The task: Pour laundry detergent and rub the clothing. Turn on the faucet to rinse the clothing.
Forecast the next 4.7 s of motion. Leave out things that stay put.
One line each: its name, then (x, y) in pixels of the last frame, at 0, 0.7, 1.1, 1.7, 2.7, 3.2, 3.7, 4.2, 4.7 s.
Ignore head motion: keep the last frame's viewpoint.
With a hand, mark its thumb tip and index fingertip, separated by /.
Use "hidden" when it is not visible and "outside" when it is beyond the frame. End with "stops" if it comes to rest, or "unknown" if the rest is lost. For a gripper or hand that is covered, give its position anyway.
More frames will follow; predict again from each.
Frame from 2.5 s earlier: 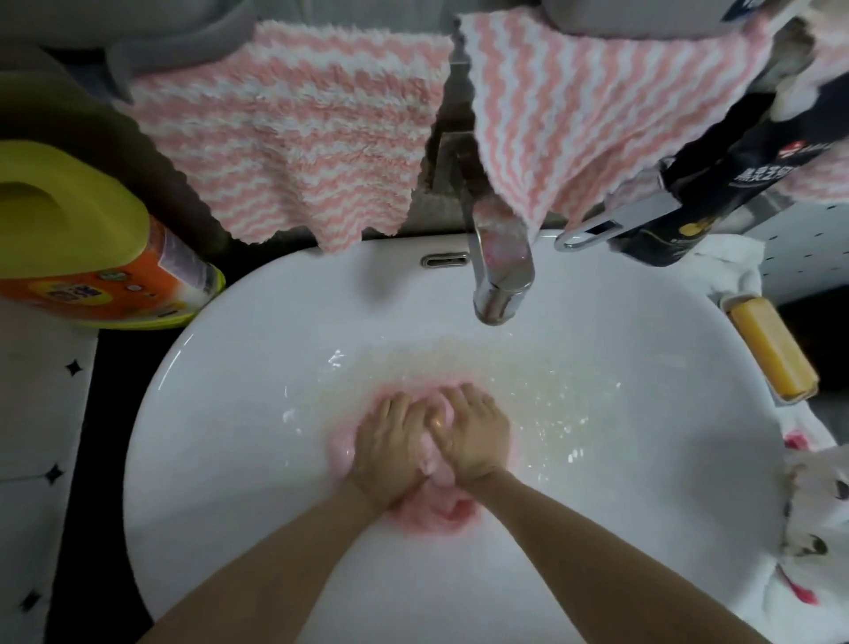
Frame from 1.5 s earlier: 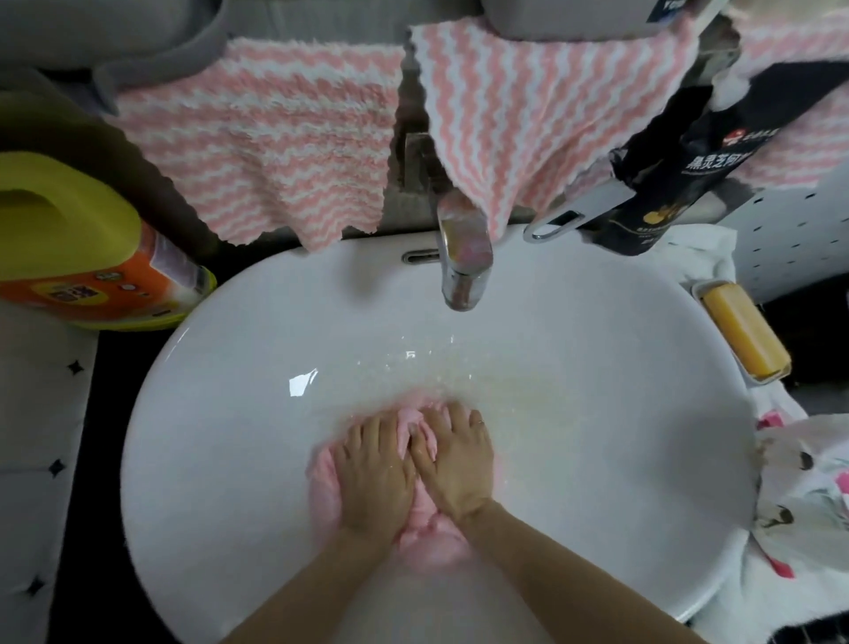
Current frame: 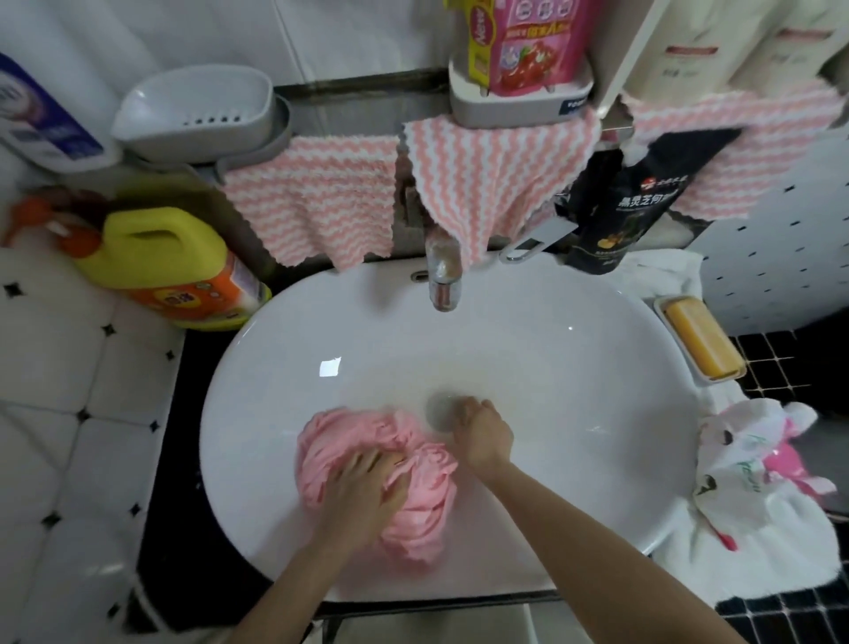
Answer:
left hand: (408, 466)/(407, 466) (402, 474)/(404, 449) (403, 470)/(406, 441) (402, 471)/(405, 433) (427, 486)/(385, 398) (407, 472)/(403, 457) (407, 465)/(390, 431) (380, 481)/(382, 421) (377, 483)/(372, 431)
right hand: (458, 416)/(458, 412) (481, 438)/(463, 427) (528, 469)/(510, 457) (546, 292)/(550, 266) (376, 500)/(409, 405) (382, 468)/(388, 438) (381, 473)/(403, 425) (539, 270)/(556, 249) (545, 281)/(534, 248)

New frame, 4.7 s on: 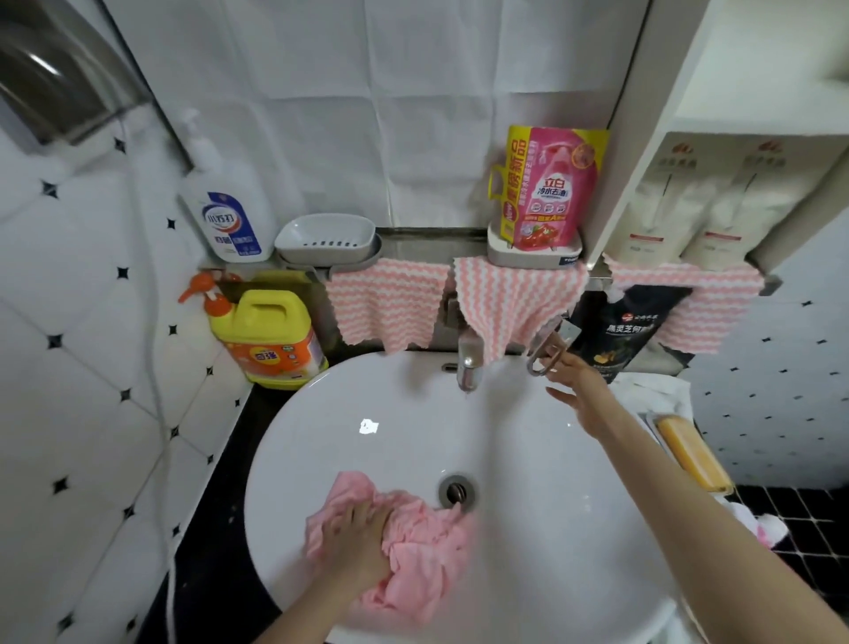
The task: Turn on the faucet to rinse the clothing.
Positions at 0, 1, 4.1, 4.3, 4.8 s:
pink garment: (395, 542) (394, 543) (397, 519) (407, 494) (418, 488)
left hand: (386, 544)/(389, 496) (389, 538)/(390, 495) (421, 501)/(386, 457) (407, 469)/(384, 413) (394, 525)/(383, 454)
right hand: (549, 381)/(541, 355) (477, 485)/(479, 473) (412, 515)/(435, 503) (444, 467)/(472, 464) (460, 546)/(473, 517)

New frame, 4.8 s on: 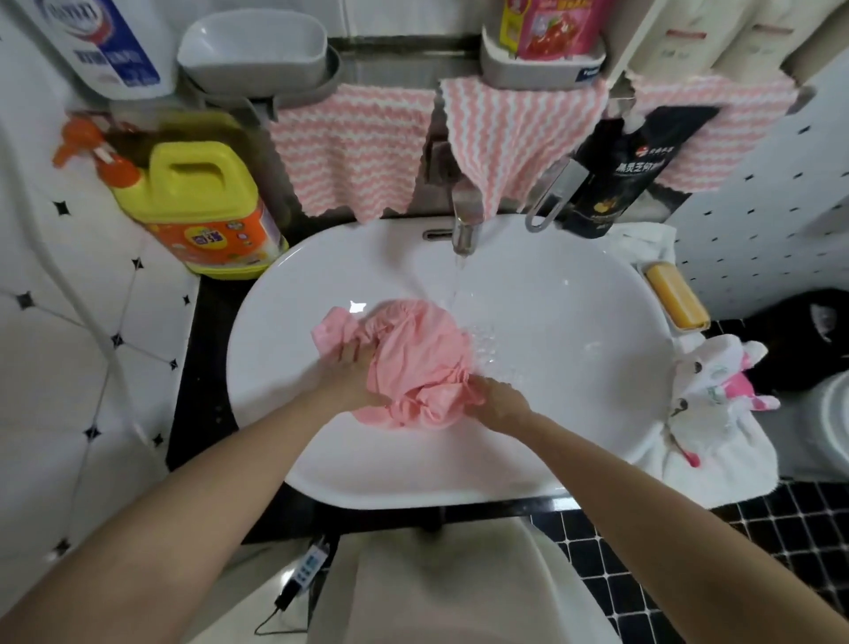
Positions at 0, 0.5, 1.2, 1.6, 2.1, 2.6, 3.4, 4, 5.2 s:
pink garment: (411, 361) (413, 363) (409, 345) (403, 376) (396, 409) (441, 381) (448, 364) (452, 360) (451, 410)
left hand: (394, 398)/(369, 333) (385, 436)/(376, 351) (380, 428)/(366, 357) (390, 412)/(393, 392) (399, 357)/(372, 335) (437, 424)/(430, 355) (454, 406)/(444, 337) (458, 385)/(446, 333) (456, 390)/(436, 354)
right hand: (460, 406)/(467, 379) (423, 450)/(459, 384) (417, 391)/(476, 345) (401, 411)/(412, 359) (408, 398)/(404, 402) (424, 380)/(463, 336) (445, 358)/(452, 328) (449, 359)/(452, 329) (444, 375)/(441, 357)

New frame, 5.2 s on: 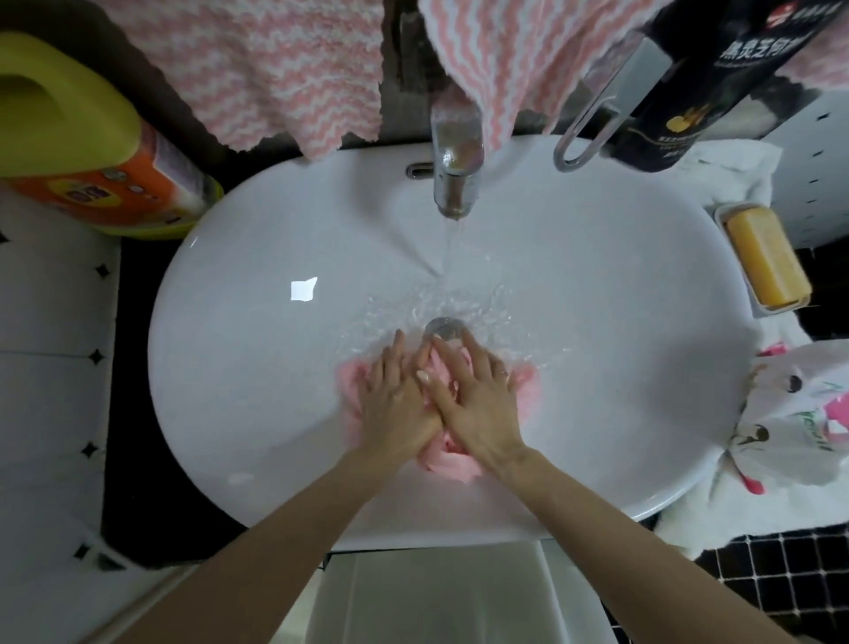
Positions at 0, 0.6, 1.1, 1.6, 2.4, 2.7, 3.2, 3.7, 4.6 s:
pink garment: (442, 412) (438, 385) (421, 345) (445, 343) (437, 360) (440, 355) (437, 355) (438, 348) (451, 365)
left hand: (450, 385)/(428, 334) (429, 340)/(422, 347) (351, 310)/(333, 279) (460, 425)/(441, 320) (408, 321)/(419, 333) (391, 304)/(345, 281) (429, 389)/(411, 291) (428, 363)/(378, 273) (445, 417)/(423, 355)
right hand: (431, 376)/(432, 340) (449, 321)/(451, 347) (519, 286)/(531, 265) (442, 417)/(455, 318) (468, 326)/(477, 343) (489, 312)/(529, 266) (467, 331)/(460, 288) (447, 297)/(495, 246) (434, 382)/(447, 337)

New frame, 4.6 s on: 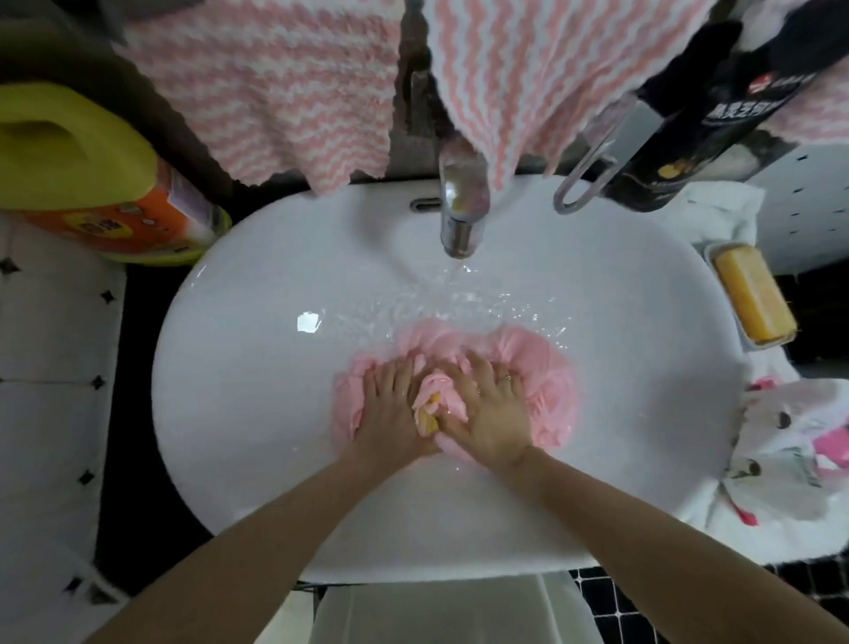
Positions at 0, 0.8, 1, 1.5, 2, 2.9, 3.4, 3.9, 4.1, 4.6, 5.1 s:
pink garment: (451, 392) (452, 366) (448, 379) (450, 383) (450, 379) (431, 386) (432, 388) (431, 411) (437, 403) (443, 387) (428, 398)
left hand: (445, 444)/(423, 381) (454, 346)/(435, 328) (423, 331)/(401, 335) (441, 402)/(436, 359) (438, 375)/(435, 331) (409, 403)/(378, 357) (372, 317)/(390, 324) (408, 415)/(397, 342) (416, 411)/(410, 373) (427, 352)/(424, 337) (380, 348)/(344, 312)
right hand: (435, 410)/(448, 365) (465, 301)/(461, 328) (494, 337)/(487, 321) (446, 393)/(447, 355) (458, 345)/(452, 344) (478, 342)/(523, 305) (491, 337)/(472, 349) (413, 411)/(420, 351) (414, 398)/(423, 368) (441, 326)/(450, 343) (478, 334)/(482, 305)

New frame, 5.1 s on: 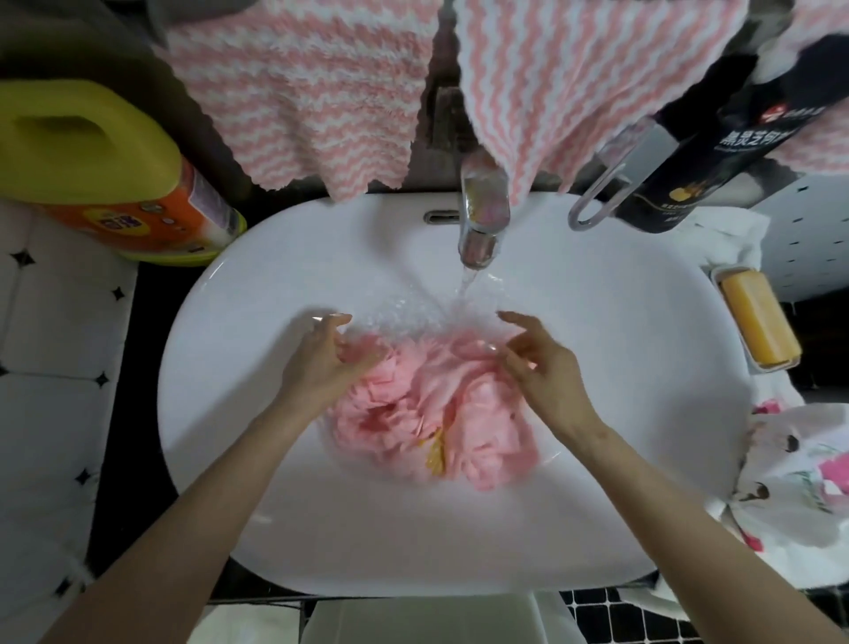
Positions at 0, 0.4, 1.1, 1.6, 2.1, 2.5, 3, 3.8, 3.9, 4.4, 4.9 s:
pink garment: (435, 409) (448, 409) (458, 401) (456, 398) (457, 426) (451, 410) (453, 389) stops
chrome faucet lever handle: (622, 175) (622, 175) (615, 180) (605, 182) stops
left hand: (390, 357)/(353, 320) (447, 371)/(434, 337) (416, 430)/(405, 397) (410, 326)/(406, 334) (452, 450)/(443, 345) (451, 416)/(433, 374) (444, 365)/(448, 357) (446, 406)/(422, 362) (435, 394)/(420, 358) (440, 344)/(422, 311) (410, 472)/(416, 391)
right hand: (489, 347)/(492, 319) (469, 370)/(452, 343) (554, 220)/(548, 233) (485, 333)/(506, 321) (459, 395)/(469, 354) (436, 413)/(449, 373) (455, 328)/(465, 353) (426, 409)/(444, 351) (429, 395)/(447, 349) (447, 303)/(457, 341) (435, 452)/(441, 403)

